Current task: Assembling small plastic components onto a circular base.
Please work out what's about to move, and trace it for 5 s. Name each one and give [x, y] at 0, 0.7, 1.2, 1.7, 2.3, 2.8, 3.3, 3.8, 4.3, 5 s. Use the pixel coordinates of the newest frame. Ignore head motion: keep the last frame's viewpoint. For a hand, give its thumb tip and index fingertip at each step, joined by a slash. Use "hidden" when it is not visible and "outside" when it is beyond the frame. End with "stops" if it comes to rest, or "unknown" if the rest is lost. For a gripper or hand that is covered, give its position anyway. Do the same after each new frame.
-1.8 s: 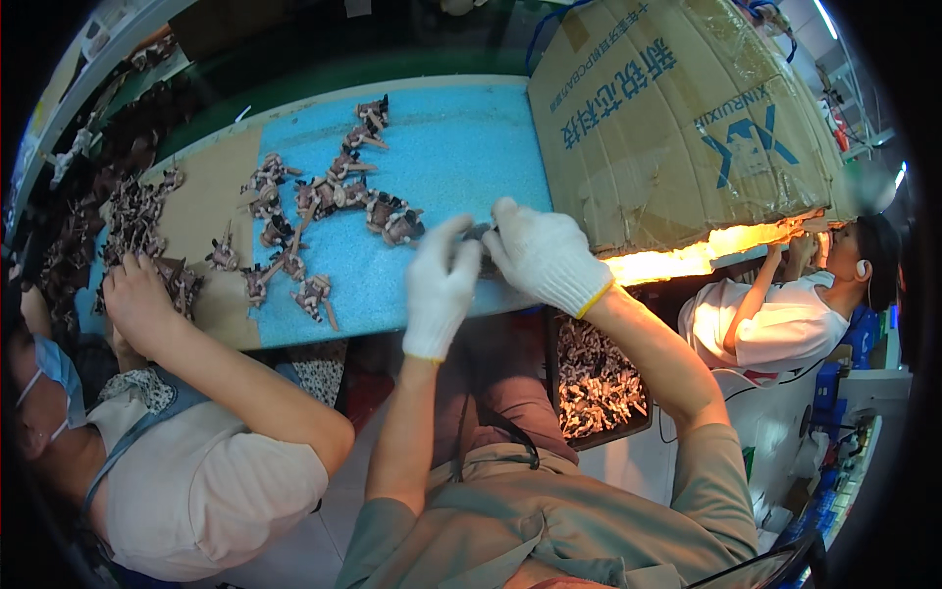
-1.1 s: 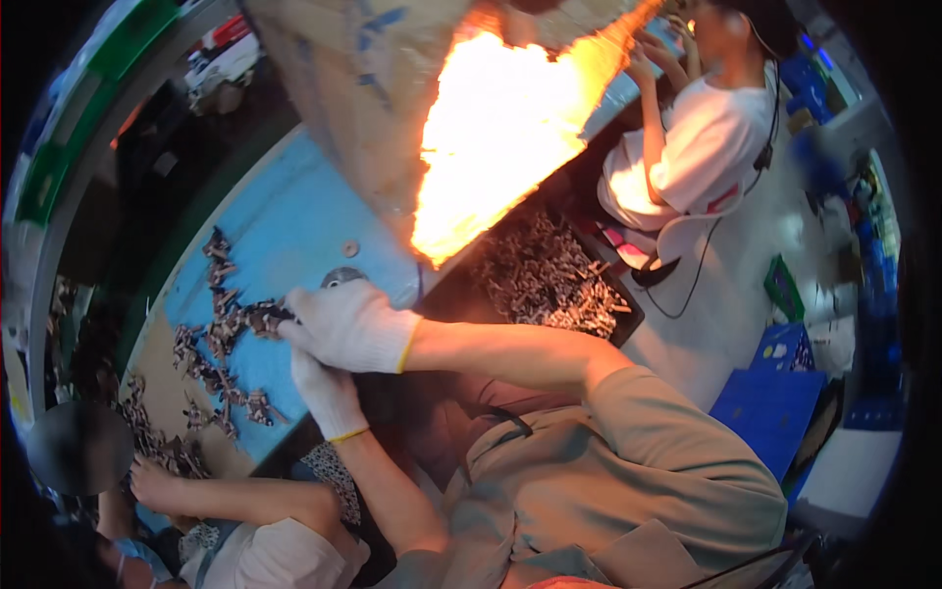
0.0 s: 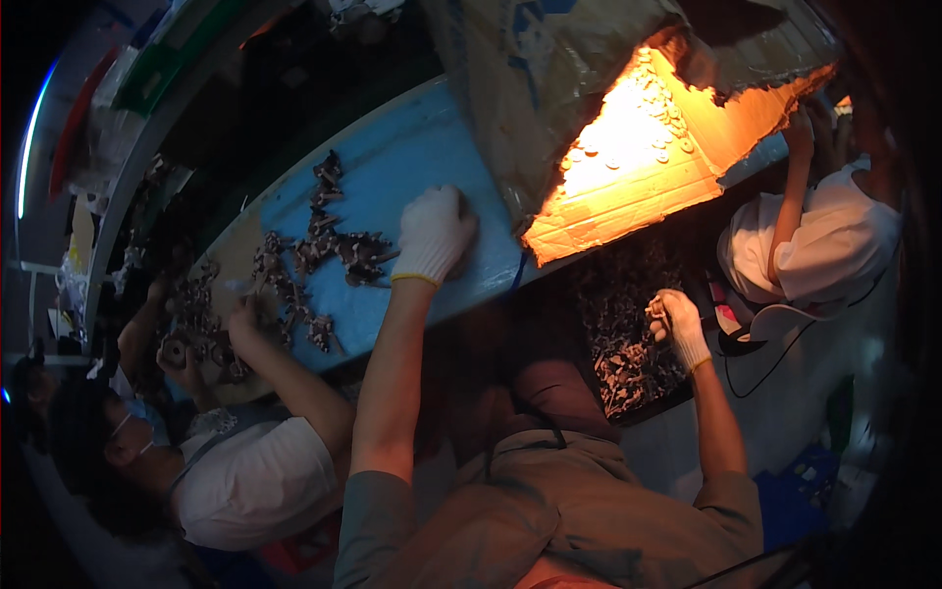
brown plastic figurine: [656, 317] [463, 228] [451, 236] [439, 245] [360, 218] [335, 249] stops
left hand: [468, 211]/[452, 200] [452, 250]/[444, 230] [426, 209]/[437, 197] [406, 239]/[429, 226] [352, 223]/[339, 220] [429, 258]/[414, 240] [430, 264]/[430, 242] [419, 242]/[423, 229] [425, 232]/[429, 230] [395, 255]/[394, 240]
right hand: [661, 296]/[657, 293] [444, 233]/[467, 203] [460, 244]/[463, 230] [445, 231]/[441, 209] [594, 223]/[598, 210] [592, 122]/[598, 110] [554, 245]/[554, 233] [438, 272]/[426, 252] [646, 298]/[658, 288] [647, 329]/[650, 300]

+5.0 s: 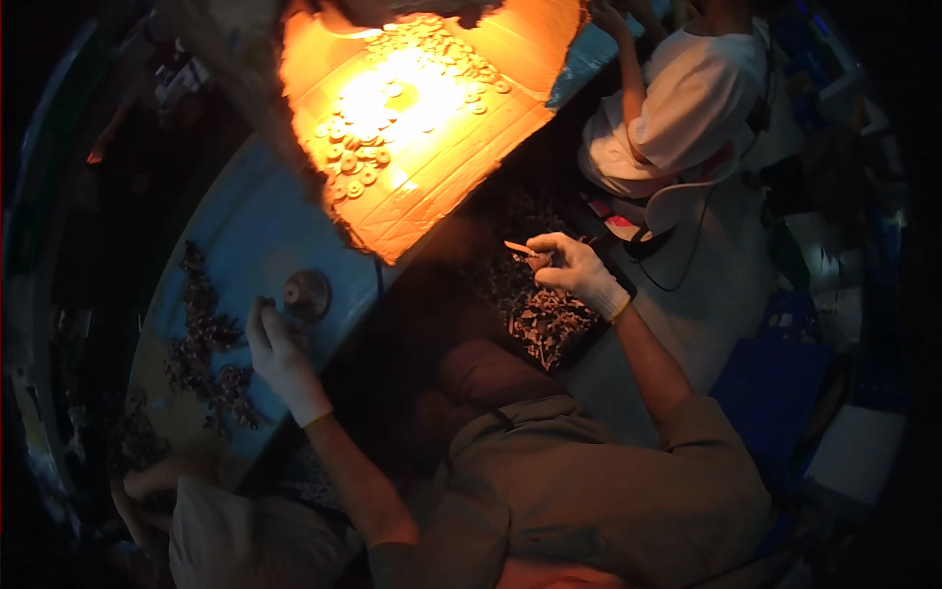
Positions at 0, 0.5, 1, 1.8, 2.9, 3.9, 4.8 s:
brown plastic figurine: [536, 259] [360, 308] [322, 265] hidden [263, 264] stops
left hand: [271, 309]/[268, 296] [342, 331]/[349, 311] [324, 283]/[316, 263] [267, 270]/[281, 247] [243, 334]/[222, 334] [293, 307]/[289, 294] [306, 284]/[293, 272]
right hand: [543, 274]/[535, 246] [356, 328]/[346, 286] [307, 274]/[315, 247] [310, 292]/[312, 281] [442, 169]/[439, 166] [310, 286]/[304, 275] [557, 256]/[565, 247]

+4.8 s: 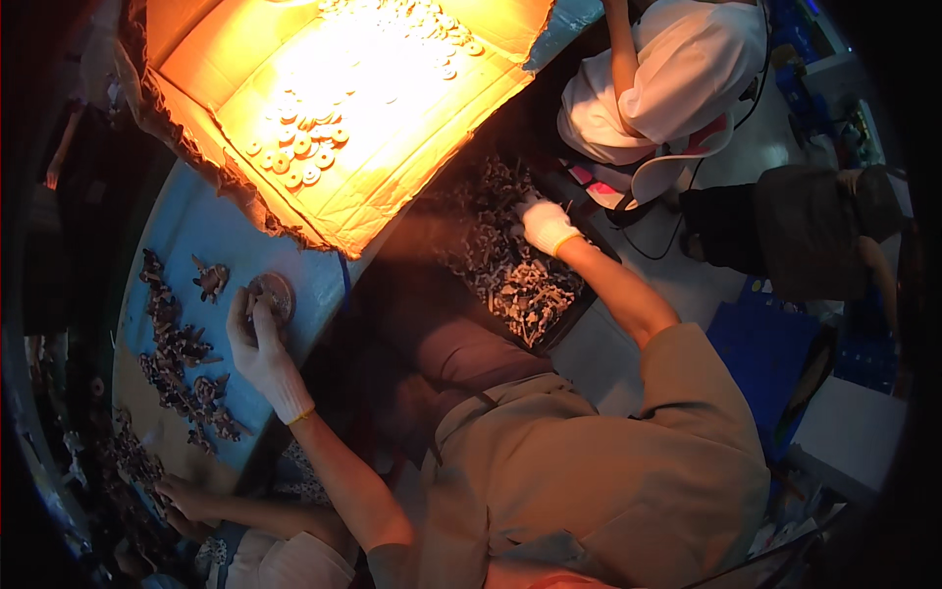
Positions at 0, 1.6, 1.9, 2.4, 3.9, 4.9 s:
brown plastic figurine: [210, 277] [210, 277] [210, 277] [210, 277] [210, 277] [177, 293]
left hand: [254, 303]/[241, 289] [278, 302]/[262, 289] [240, 329]/[242, 308] [239, 372]/[263, 329] [304, 359]/[329, 344] [209, 284]/[198, 276]
right hand: [521, 225]/[529, 215] [258, 305]/[252, 294] [231, 291]/[226, 281] [244, 344]/[233, 335] [290, 350]/[272, 351] [389, 83]/[386, 68]

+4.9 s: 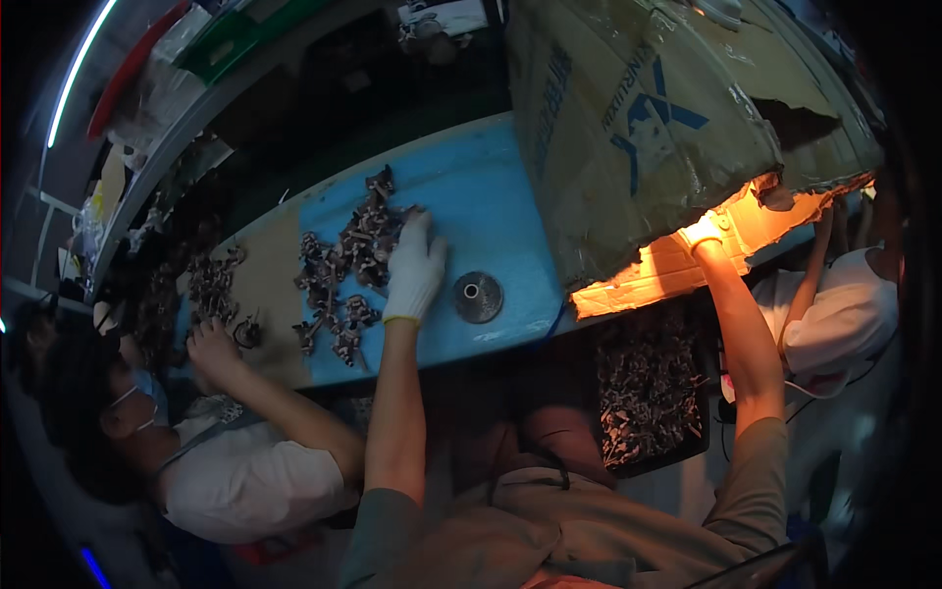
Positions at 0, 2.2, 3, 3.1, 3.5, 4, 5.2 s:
brown plastic figurine: hidden [579, 352] [472, 268] [462, 264] [468, 286] [477, 317] [444, 208]
left hand: [436, 237]/[428, 223] [487, 285]/[471, 264] [468, 292]/[465, 272] [453, 276]/[451, 260] [446, 259]/[451, 244] [474, 318]/[466, 293] [462, 300]/[451, 267]
right hand: [652, 200]/[655, 185] [578, 351]/[571, 333] [469, 281]/[483, 264] [478, 284]/[486, 269] [482, 281]/[485, 264] [486, 287]/[482, 294] [470, 273]/[472, 268]

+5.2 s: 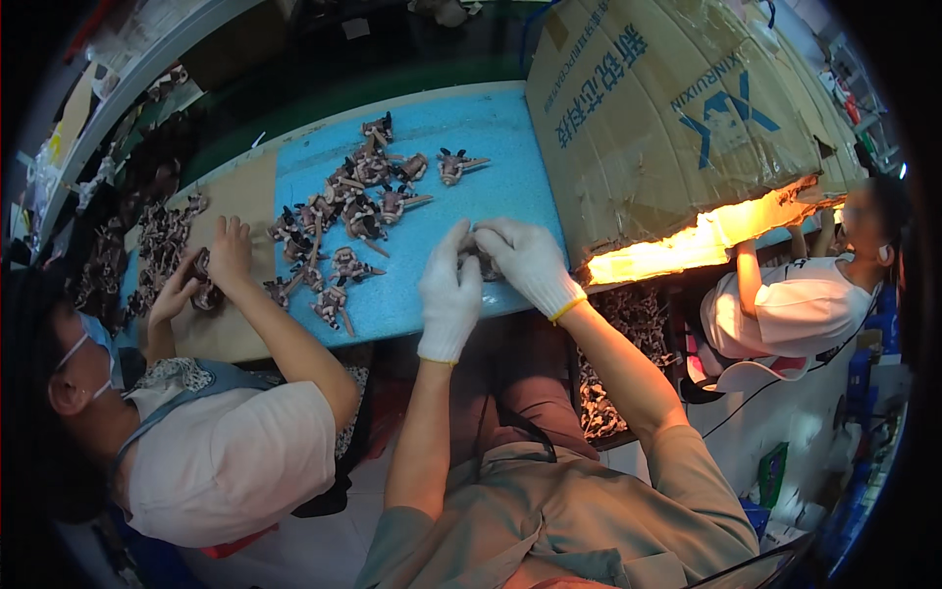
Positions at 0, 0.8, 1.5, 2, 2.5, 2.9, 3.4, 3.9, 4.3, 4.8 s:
brown plastic figurine: hidden hidden [594, 349] [503, 224] hidden hidden hidden [524, 262] [430, 220] hidden
left hand: [469, 259]/[461, 224] [480, 246]/[467, 225] [484, 245]/[470, 223] [496, 251]/[485, 223] [487, 202]/[463, 187] [479, 206]/[478, 191] [483, 194]/[479, 186] [509, 265]/[514, 253] [427, 233]/[416, 218] [488, 256]/[475, 221]
right hand: [487, 230]/[484, 226] [630, 316]/[638, 306] [603, 345]/[599, 328] [496, 235]/[503, 205] [495, 249]/[499, 238] [498, 254]/[504, 243] [490, 242]/[491, 228] [515, 226]/[517, 243] [593, 271]/[573, 287] [644, 211]/[650, 207]

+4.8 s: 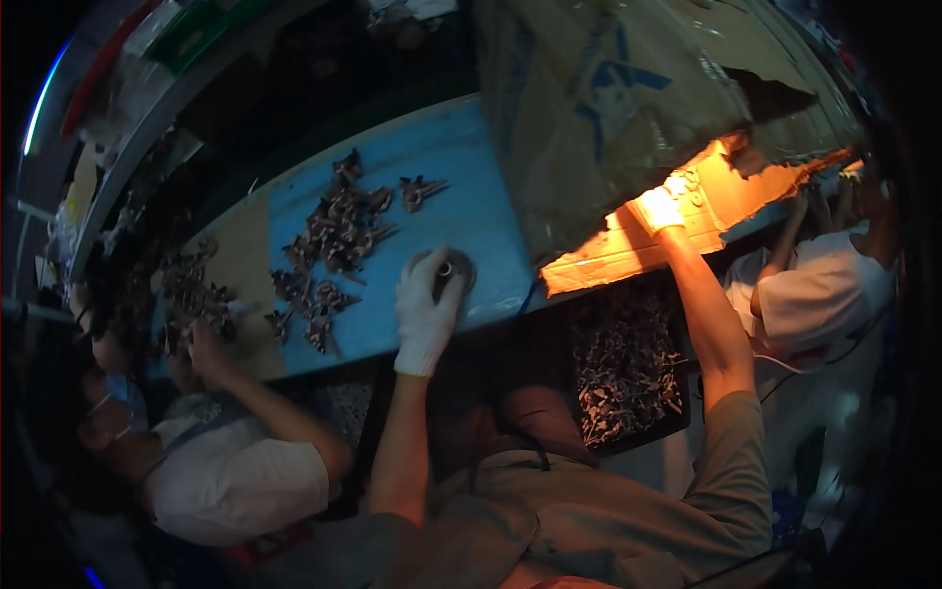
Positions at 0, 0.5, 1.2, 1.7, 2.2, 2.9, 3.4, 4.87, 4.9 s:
brown plastic figurine: hidden hidden hidden [649, 350] [476, 341] [434, 265] hidden hidden hidden
brown plastic figurine: hidden hidden hidden [473, 221] [473, 221] [473, 221] [473, 221] [454, 231] [451, 232]
left hand: [450, 279]/[433, 247] [445, 282]/[424, 249] [437, 269]/[416, 244] [448, 279]/[424, 250] [467, 352]/[471, 327] [439, 281]/[431, 256] [414, 248]/[428, 230] [441, 278]/[412, 245] [443, 275]/[414, 242]
right hand: [617, 206]/[624, 200] [442, 264]/[441, 260] [624, 341]/[637, 336] [653, 341]/[654, 332] [472, 355]/[475, 313] [442, 266]/[456, 251] [452, 265]/[446, 244] [456, 207]/[479, 207] [454, 207]/[478, 206]

